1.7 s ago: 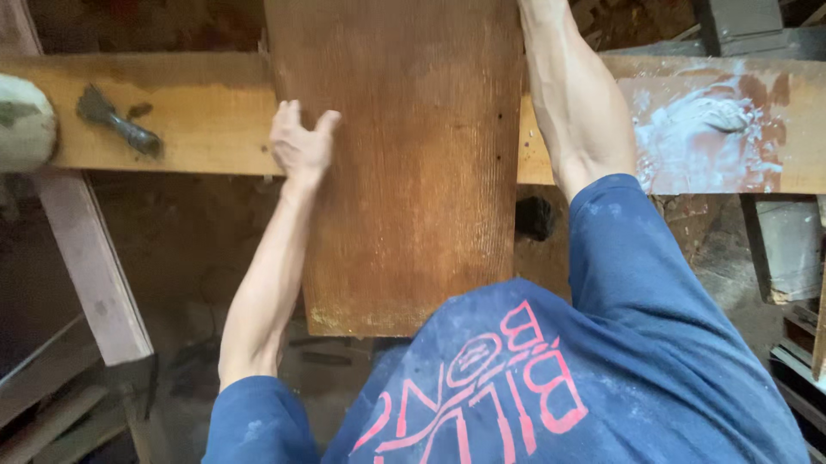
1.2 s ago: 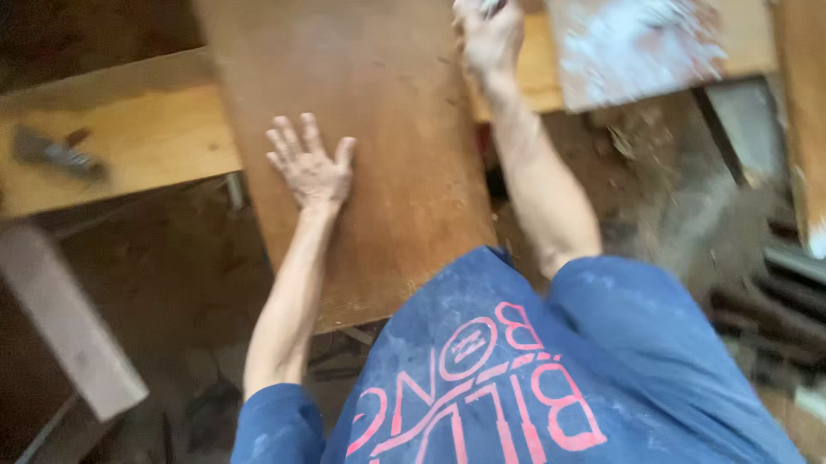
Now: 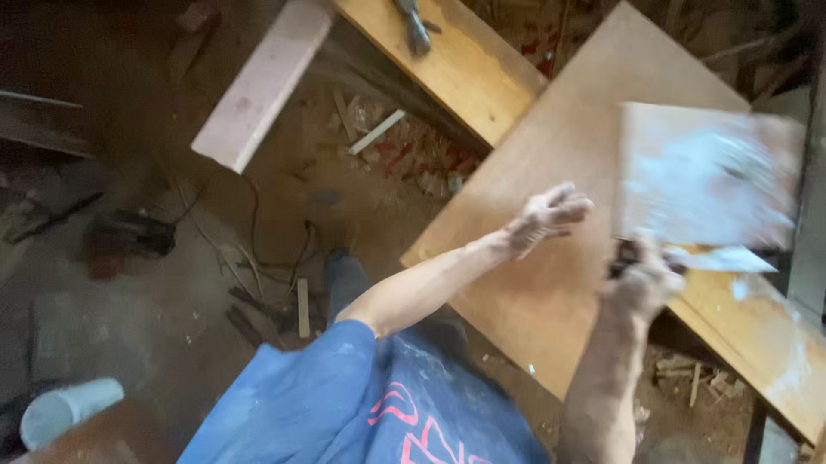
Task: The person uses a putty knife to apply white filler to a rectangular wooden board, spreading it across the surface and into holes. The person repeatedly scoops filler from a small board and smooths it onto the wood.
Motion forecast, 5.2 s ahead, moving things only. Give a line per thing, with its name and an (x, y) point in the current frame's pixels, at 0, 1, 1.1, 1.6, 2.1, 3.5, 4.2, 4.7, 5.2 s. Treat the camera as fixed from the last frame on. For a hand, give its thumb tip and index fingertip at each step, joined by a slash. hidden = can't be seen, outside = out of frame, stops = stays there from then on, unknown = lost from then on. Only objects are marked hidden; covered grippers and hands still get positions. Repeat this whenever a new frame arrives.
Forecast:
small mixing board smeared with white filler: (707, 178) (198, 50) (221, 54) (305, 61) (450, 136) (476, 161) (471, 168) (482, 166) (473, 171)
putty knife with filler-coated blade: (690, 259) outside outside (321, 48) (472, 138) (469, 142) (493, 149) (463, 191) (466, 166)
left hand: (580, 210)/(568, 189) (234, 149)/(221, 143) (249, 153)/(235, 151) (301, 157)/(293, 156) (419, 199)/(421, 201) (444, 208)/(444, 205) (436, 197)/(416, 191) (439, 198)/(415, 196) (438, 199)/(414, 198)
right hand: (646, 240)/(663, 249) outside outside (347, 58)/(337, 45) (475, 178)/(478, 145) (474, 172)/(472, 161) (486, 170)/(494, 171) (456, 201)/(462, 194) (478, 177)/(484, 185)

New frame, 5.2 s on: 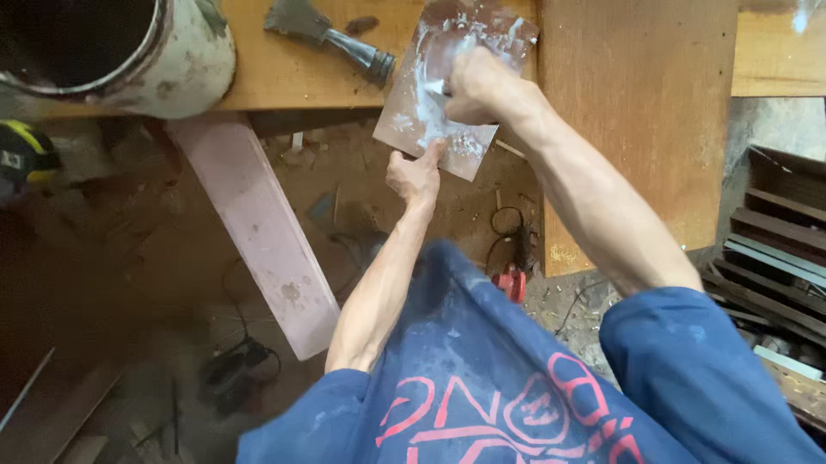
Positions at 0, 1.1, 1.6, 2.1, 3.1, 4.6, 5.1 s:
small mixing board smeared with white filler: (449, 82) (466, 82) (492, 54) stops
putty knife with filler-coated blade: (443, 88) (490, 94) (595, 239) (593, 240) (583, 222) (645, 217) (610, 174)
left hand: (441, 140)/(414, 153) (444, 140)/(417, 149) (482, 161)/(453, 154) (585, 172)/(565, 166) (586, 172)/(566, 170) (582, 168)/(561, 165) (566, 149)/(553, 157)
right hand: (466, 91)/(474, 90) (484, 122)/(496, 115) (589, 251)/(596, 231) (581, 243)/(601, 232) (575, 228)/(596, 219) (637, 233)/(654, 216) (635, 177)/(610, 179)

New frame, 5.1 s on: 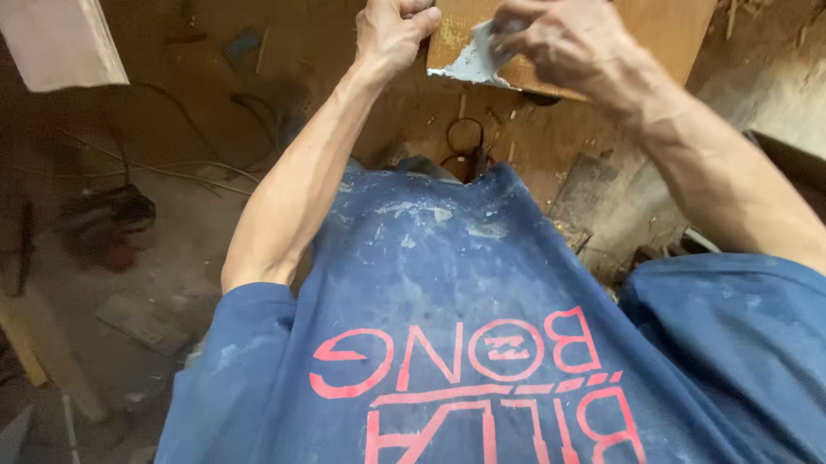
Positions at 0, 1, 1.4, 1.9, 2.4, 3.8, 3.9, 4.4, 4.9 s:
putty knife with filler-coated blade: (490, 49) (553, 40) (589, 53) (623, 70) (526, 129) (562, 150) (592, 149) (520, 60) (549, 67)
left hand: (436, 13)/(423, 27) (431, 18)/(421, 16) (433, 14)/(416, 6) (439, 27)/(419, 7) (508, 24)/outside (488, 32)/(492, 11) (478, 24)/(480, 9) outside/(416, 18) (435, 76)/(474, 26)
right hand: (524, 54)/(491, 58) (576, 56)/(543, 58) (594, 76)/(560, 68) (607, 104)/(605, 80) (504, 137)/(537, 130) (543, 159)/(568, 146) (569, 163)/(595, 148) (546, 61)/(515, 66) (586, 67)/(539, 67)

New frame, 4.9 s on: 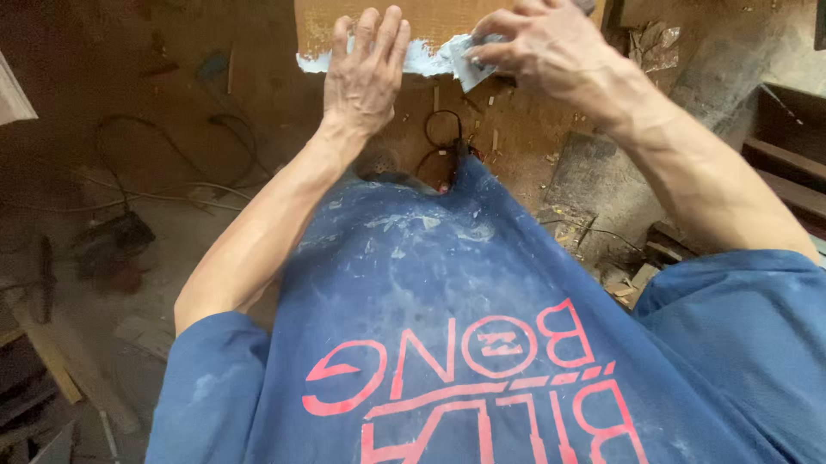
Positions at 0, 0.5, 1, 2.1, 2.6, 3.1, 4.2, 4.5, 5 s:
putty knife with filler-coated blade: (479, 58) (490, 57) (468, 41) (592, 22) (608, 64) (478, 58) (537, 66) (488, 109) (561, 54)
left hand: (370, 75)/(400, 19) (375, 49)/(383, 11) (375, 48)/(384, 12) (381, 40)/(391, 11) (377, 40)/outside (406, 36)/outside (411, 11)/outside (411, 17)/outside outside
right hand: (517, 56)/(469, 58) (526, 62)/(491, 61) (490, 57)/(481, 55) (606, 58)/(562, 42) (592, 87)/(615, 56) (461, 67)/(484, 55) (511, 75)/(538, 77) (472, 112)/(487, 102) (593, 85)/(559, 52)

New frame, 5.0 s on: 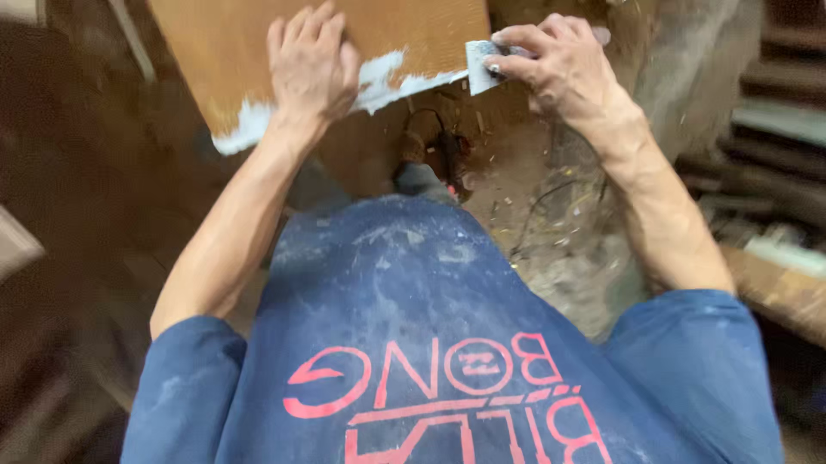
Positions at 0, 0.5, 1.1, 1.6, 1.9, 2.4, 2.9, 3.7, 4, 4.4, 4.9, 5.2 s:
putty knife with filler-coated blade: (493, 63) (507, 15) (477, 36) (452, 75) (385, 164) (481, 116) (468, 112) (411, 153) (441, 117) (425, 124) (419, 176) (492, 88)
left hand: (339, 49)/(337, 19) (308, 48)/(312, 64) (290, 52)/(293, 34) (297, 43)/(302, 18) (347, 33)/outside (365, 23)/outside (365, 11)/outside (356, 22)/outside (347, 22)/outside (349, 20)/outside (334, 23)/outside (336, 29)/outside
right hand: (533, 79)/(489, 64) (538, 4)/(499, 18) (526, 18)/(488, 27) (448, 87)/(458, 87) (384, 177)/(390, 155) (471, 117)/(490, 101) (450, 126)/(472, 110) (398, 162)/(417, 144) (422, 138)/(442, 123) (407, 142)/(430, 130) (409, 190)/(417, 171) (510, 119)/(498, 82)

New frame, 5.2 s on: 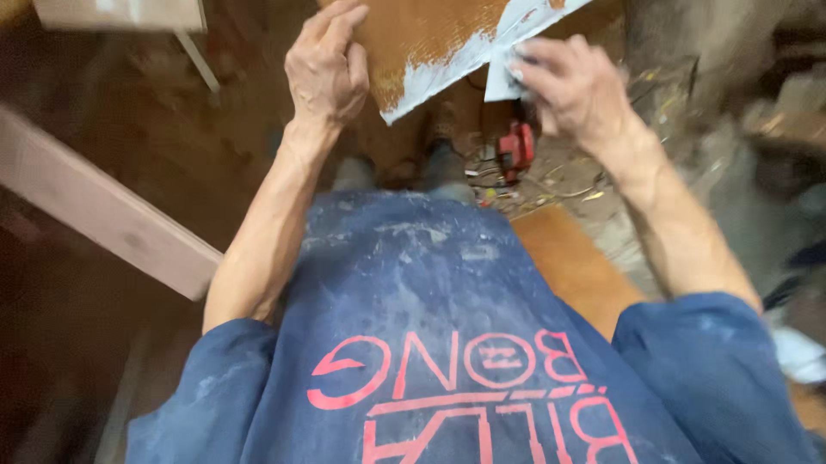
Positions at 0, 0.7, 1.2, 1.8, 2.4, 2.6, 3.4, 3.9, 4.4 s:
putty knife with filler-coated blade: (511, 75) (480, 12) outside (453, 14) outside (502, 86) (414, 111) (458, 116) (496, 34)
left hand: (346, 45)/(358, 11) (331, 38)/(335, 58) (332, 37)/(351, 50) (338, 40)/(353, 49) (333, 42)/(350, 31) (355, 29)/(371, 32) (351, 15)/(375, 7) (320, 28)/(345, 18) (385, 2)/outside
right hand: (534, 104)/(516, 68) outside/(471, 11) outside/(467, 9) (500, 3)/(456, 27) outside (506, 110)/(506, 73) (415, 107)/(417, 100) (454, 134)/(456, 112) (533, 44)/(495, 31)

